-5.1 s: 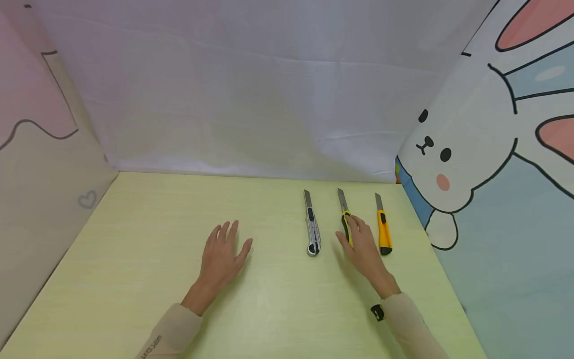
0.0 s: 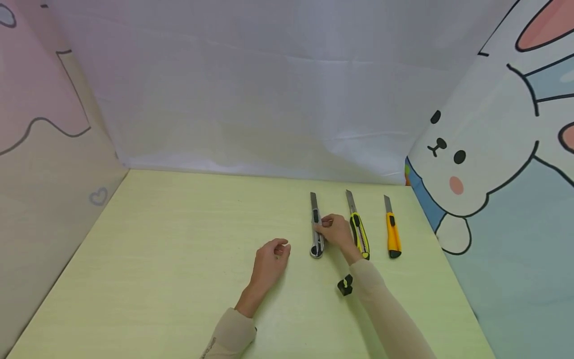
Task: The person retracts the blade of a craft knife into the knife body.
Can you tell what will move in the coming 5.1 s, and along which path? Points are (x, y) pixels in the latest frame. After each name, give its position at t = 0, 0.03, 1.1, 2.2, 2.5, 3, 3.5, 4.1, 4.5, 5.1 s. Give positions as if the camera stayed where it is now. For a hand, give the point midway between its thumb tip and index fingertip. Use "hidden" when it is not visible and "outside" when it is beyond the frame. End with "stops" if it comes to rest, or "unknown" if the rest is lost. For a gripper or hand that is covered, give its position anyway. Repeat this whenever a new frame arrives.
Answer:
silver craft knife: (317, 229) (317, 229) (312, 227) (305, 231) (305, 233) (307, 234) (309, 235) (310, 238) stops
left hand: (287, 245) (287, 245) (297, 244) (303, 242) (303, 243) (304, 245) (305, 247) stops
right hand: (317, 225) (317, 225) (311, 221) (304, 224) (303, 226) (306, 220) stops

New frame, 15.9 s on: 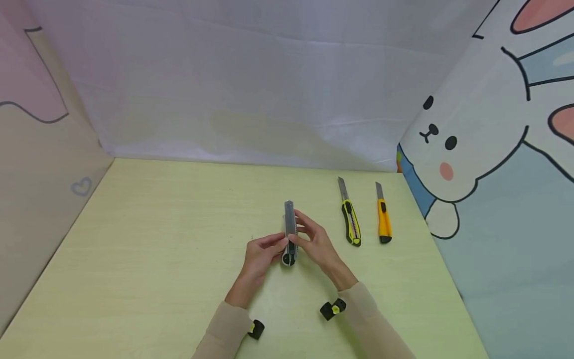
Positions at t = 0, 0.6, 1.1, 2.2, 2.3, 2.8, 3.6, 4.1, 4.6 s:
silver craft knife: (290, 233) (290, 234) (290, 234) (281, 230) (279, 229) (273, 228) (257, 228) (250, 229) (246, 230)
left hand: (285, 238) (286, 237) (284, 238) (277, 234) (275, 232) (269, 231) (253, 230) (245, 230) (241, 232)
right hand: (289, 222) (290, 223) (289, 225) (283, 225) (280, 226) (274, 227) (258, 229) (251, 229) (246, 230)

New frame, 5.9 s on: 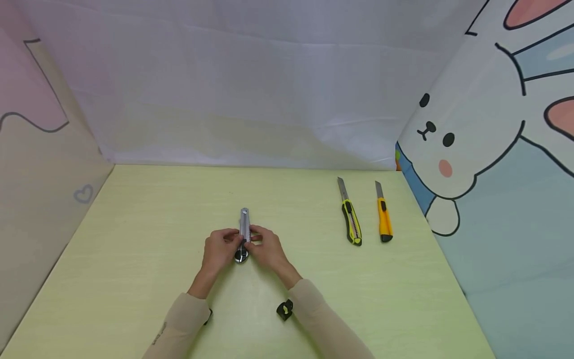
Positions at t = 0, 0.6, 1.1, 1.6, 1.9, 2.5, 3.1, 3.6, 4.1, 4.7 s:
right hand: (245, 236) (250, 236) (259, 233) (273, 230) (278, 232) (288, 229) (300, 223) (310, 220) (322, 218) (336, 214)

